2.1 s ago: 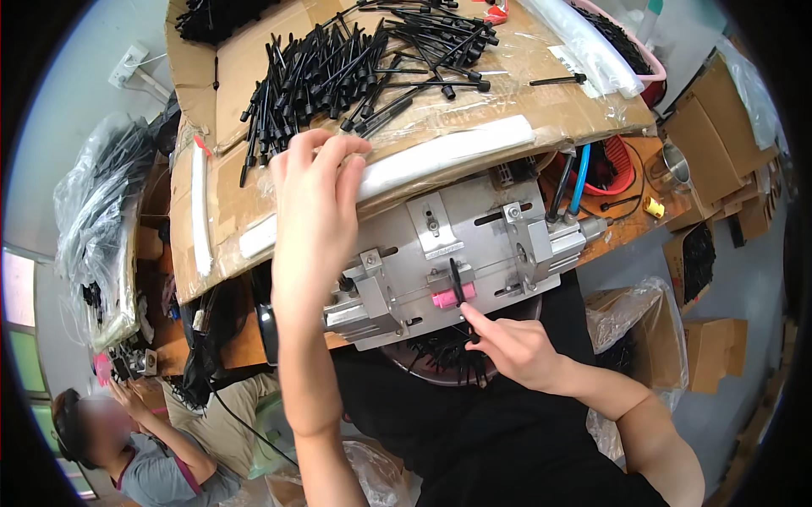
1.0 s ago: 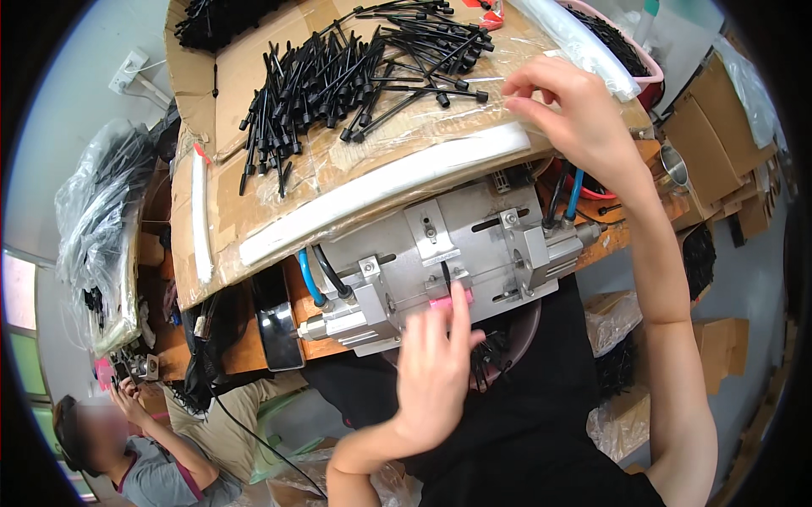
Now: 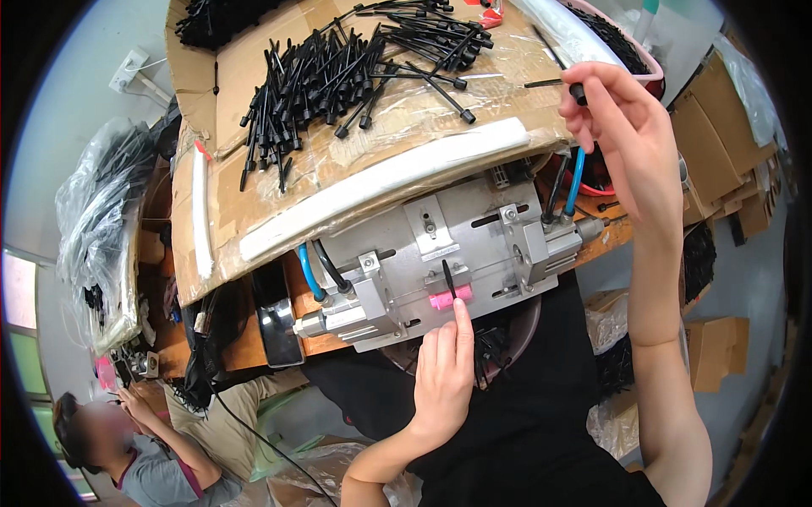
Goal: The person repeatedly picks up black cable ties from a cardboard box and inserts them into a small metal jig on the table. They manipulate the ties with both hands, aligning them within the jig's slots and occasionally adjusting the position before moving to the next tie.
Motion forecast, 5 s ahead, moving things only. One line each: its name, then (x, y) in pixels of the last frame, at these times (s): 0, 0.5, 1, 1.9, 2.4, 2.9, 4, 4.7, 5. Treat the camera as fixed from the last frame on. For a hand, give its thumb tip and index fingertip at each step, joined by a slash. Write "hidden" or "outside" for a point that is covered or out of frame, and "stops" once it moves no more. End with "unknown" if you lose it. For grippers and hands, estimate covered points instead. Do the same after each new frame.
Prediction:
black cable tie: (558, 61) (485, 278) (451, 282) hidden hidden hidden hidden hidden hidden
black cable tie: (377, 95) (377, 95) (376, 145) (447, 288) (450, 278) (446, 278) hidden hidden hidden
black cable tie: (440, 93) (440, 93) (440, 93) (526, 95) (566, 170) (540, 230) (455, 283) hidden hidden
black cable tie: hidden hidden (318, 160) (318, 160) (318, 160) (318, 160) (368, 186) (449, 276) hidden
left hand: (455, 351)/(458, 300) (414, 234)/(427, 186) (362, 205)/(367, 187) (465, 355)/(458, 306) (455, 346)/(456, 295) (458, 346)/(453, 295) (373, 194)/(356, 181) (466, 341)/(458, 291) (452, 239)/(459, 182)
right hand: (575, 92)/(559, 75) (493, 341)/(490, 295) (473, 330)/(460, 285) (570, 130)/(542, 111) (583, 247)/(585, 219) (537, 310)/(541, 287) (468, 339)/(457, 299) (503, 336)/(502, 299) (546, 227)/(534, 199)

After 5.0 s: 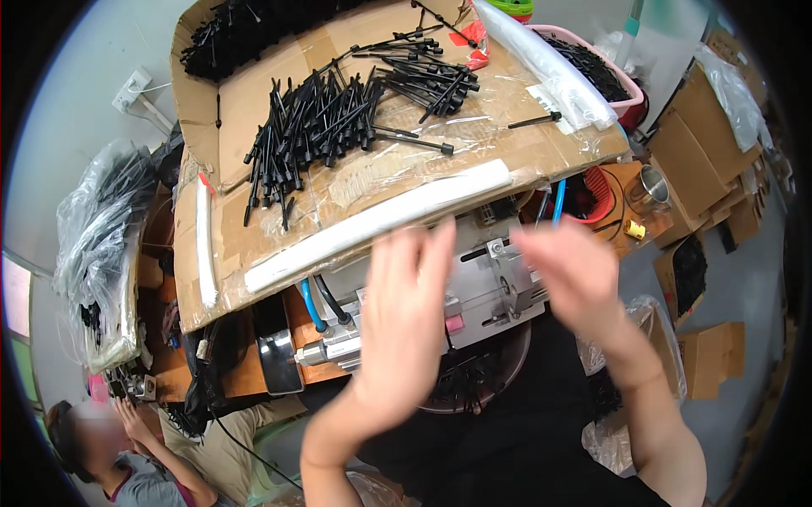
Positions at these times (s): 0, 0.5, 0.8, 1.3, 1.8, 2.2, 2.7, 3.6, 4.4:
black cable tie: hidden (319, 195) (336, 259) (442, 307) hidden hidden hidden hidden hidden
black cable tie: hidden hidden (431, 101) (556, 154) (441, 316) (446, 331) hidden hidden hidden
black cable tie: hidden hidden hidden hidden hidden hidden (357, 182) (429, 312) hidden
black cable tie: hidden hidden hidden hidden hidden hidden (447, 119) (515, 114) (441, 315)
left hand: (439, 275)/(445, 223) (337, 240)/(333, 231) (361, 346)/(362, 327) (462, 364)/(449, 321) (445, 386)/(419, 342) (437, 225)/(434, 172) (341, 201)/(350, 173) (456, 372)/(437, 329) (368, 187)/(343, 168)
right hand: (528, 259)/(515, 235) (423, 124)/(414, 113) (411, 77)/(402, 66) (581, 220)/(571, 203) (457, 374)/(448, 334) (465, 348)/(460, 311) (489, 157)/(488, 144) (570, 123)/(524, 110) (456, 372)/(445, 334)

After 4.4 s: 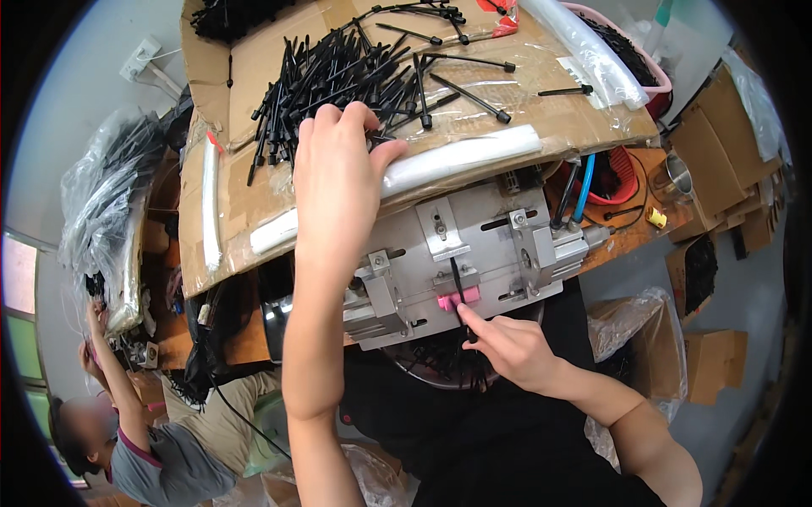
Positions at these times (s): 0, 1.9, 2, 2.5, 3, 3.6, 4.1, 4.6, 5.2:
black cable tie: (471, 98) (462, 283) (459, 285) (459, 299) hidden hidden hidden hidden hidden
black cable tie: hidden (507, 217) (507, 217) (508, 262) (506, 276) (523, 281) (458, 286) hidden hidden
black cable tie: hidden (429, 143) (431, 142) (402, 145) (403, 242) (454, 276) hidden hidden hidden
black cable tie: hidden hidden hidden hidden hidden hidden hidden (406, 130) (415, 192)
black cable tie: hidden hidden hidden hidden hidden hidden hidden (428, 107) (507, 96)
left hand: (391, 145)/(367, 125) (386, 149)/(390, 135) (388, 151)/(392, 140) (361, 180)/(377, 164) (417, 326)/(413, 264) (462, 342)/(461, 294) (441, 363)/(437, 313) (394, 142)/(400, 129) (408, 271)/(413, 185)
right hand: (468, 345)/(462, 304) (473, 341)/(468, 302) (470, 340)/(465, 303) (503, 324)/(498, 298) (507, 329)/(509, 309) (519, 345)/(523, 325) (469, 344)/(461, 302) (440, 102)/(425, 92) outside

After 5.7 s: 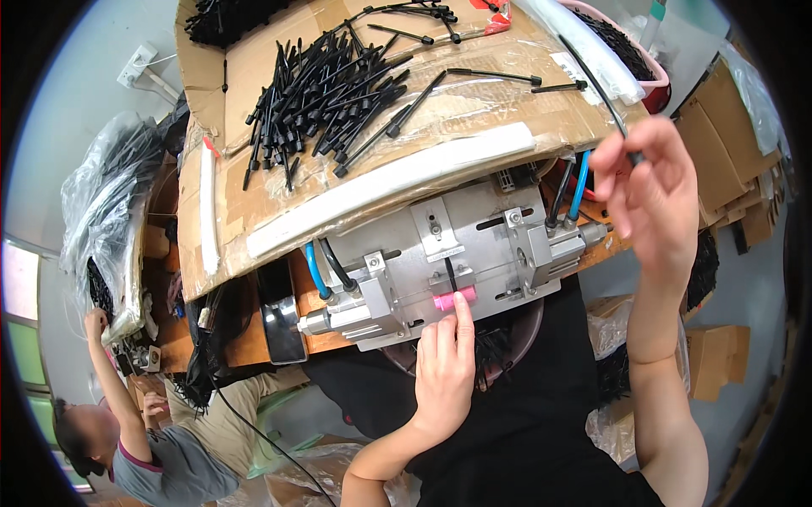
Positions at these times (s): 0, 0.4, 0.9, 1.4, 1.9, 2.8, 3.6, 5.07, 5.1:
black cable tie: (452, 276) (460, 302) hidden hidden hidden hidden hidden hidden hidden
black cable tie: (600, 93) (471, 286) (448, 299) (448, 299) hidden hidden hidden hidden hidden
black cable tie: hidden hidden (379, 147) (412, 249) (444, 279) hidden hidden hidden hidden
black cable tie: (417, 103) (417, 103) (417, 103) (465, 64) (569, 143) (458, 313) hidden hidden hidden
black cable tie: hidden hidden hidden hidden hidden (406, 192) (451, 277) hidden hidden
black cable tie: (497, 75) (497, 75) (497, 75) (497, 75) (497, 75) (493, 76) (572, 97) hidden hidden
left hand: (460, 340)/(458, 294) (357, 193)/(358, 169) (345, 189)/(352, 172) (414, 334)/(411, 280) (461, 340)/(453, 293) (413, 261)/(404, 186) (470, 336)/(460, 291) (329, 204)/(331, 190) (328, 208)/(331, 193)
right hand: (635, 167)/(616, 130) (480, 343)/(475, 302) (474, 286)/(451, 253) (473, 66)/(454, 60) (575, 230)/(579, 204) (534, 71)/(528, 58) (584, 187)/(586, 154) (423, 62)/(414, 46) (425, 60)/(416, 44)

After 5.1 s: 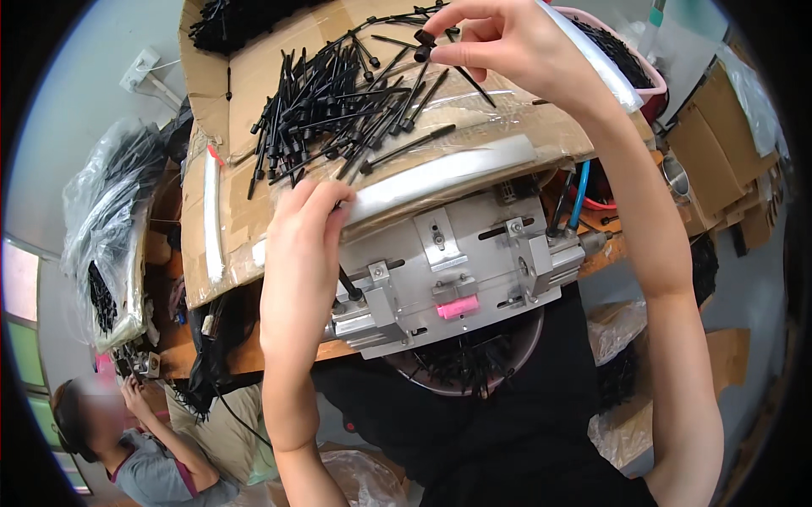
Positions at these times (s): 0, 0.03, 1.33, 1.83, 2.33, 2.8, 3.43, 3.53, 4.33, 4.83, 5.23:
black cable tie: (462, 72) (464, 70) (464, 295) (457, 306) (457, 306) hidden hidden hidden hidden hidden hidden
black cable tie: (409, 147) (409, 147) (409, 147) (416, 144) (408, 176) (457, 282) hidden hidden hidden hidden hidden
black cable tie: hidden hidden hidden hidden (409, 48) (631, 129) (455, 293) (457, 292) hidden hidden hidden
black cable tie: hidden hidden hidden hidden (440, 112) (440, 112) (424, 107) (418, 101) (453, 286) hidden hidden
black cable tie: hidden hidden hidden hidden hidden hidden hidden hidden (418, 96) (477, 292) (462, 293)
black cable tie: hidden hidden hidden hidden hidden hidden hidden hidden (400, 130) (400, 130) (423, 148)
left hand: (339, 208)/(342, 194) (338, 213)/(341, 197) (369, 173)/(377, 154) (371, 180)/(384, 172) (389, 242)/(401, 200) (474, 344)/(467, 300) (388, 137)/(400, 109) (396, 135)/(406, 109) (468, 348)/(462, 303) (405, 183)/(408, 156) (417, 217)/(428, 179)
right hand: (436, 69)/(426, 52) (437, 66)/(428, 50) (483, 349)/(470, 317) (474, 212)/(450, 186) (451, 72)/(426, 60) (629, 198)/(628, 161) (469, 348)/(459, 310) (470, 348)/(459, 308) (426, 108)/(425, 98) (486, 346)/(487, 309) (472, 351)/(472, 311)

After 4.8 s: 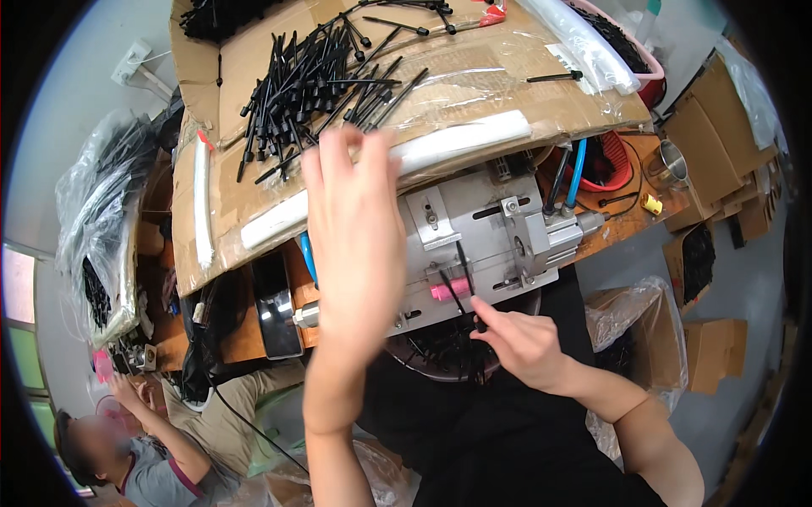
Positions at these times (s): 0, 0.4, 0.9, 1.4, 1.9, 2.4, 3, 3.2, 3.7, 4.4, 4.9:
black cable tie: (400, 99) (404, 128) (445, 269) hidden hidden hidden hidden hidden hidden hidden hidden
black cable tie: hidden hidden hidden hidden (390, 48) (371, 153) (436, 272) (456, 281) hidden hidden hidden
black cable tie: hidden hidden hidden hidden (444, 28) (474, 38) (553, 129) (485, 266) (446, 277) hidden hidden
black cable tie: hidden hidden hidden hidden hidden (317, 161) (317, 161) (317, 161) (331, 177) (448, 269) (453, 292)
black cable tie: hidden hidden hidden hidden (374, 135) (374, 135) (374, 135) (374, 135) (374, 135) (488, 50) (465, 279)
left hand: (388, 165)/(390, 137) (401, 200)/(410, 159) (460, 333)/(453, 284) (285, 174)/(298, 133) (368, 70)/(365, 59) (342, 238)/(362, 194) (451, 335)/(449, 285) (382, 236)/(384, 177) (318, 184)/(329, 167) (464, 332)/(455, 290) (356, 127)/(374, 99)
right hand: (478, 332)/(477, 293) (464, 337)/(462, 296) (500, 330)/(506, 286) (366, 106)/(351, 101) (463, 74)/(462, 66) (475, 56)/(470, 27) (555, 229)/(557, 192) (490, 334)/(491, 285) (464, 330)/(451, 291) (514, 90)/(497, 72) (474, 341)/(469, 297)

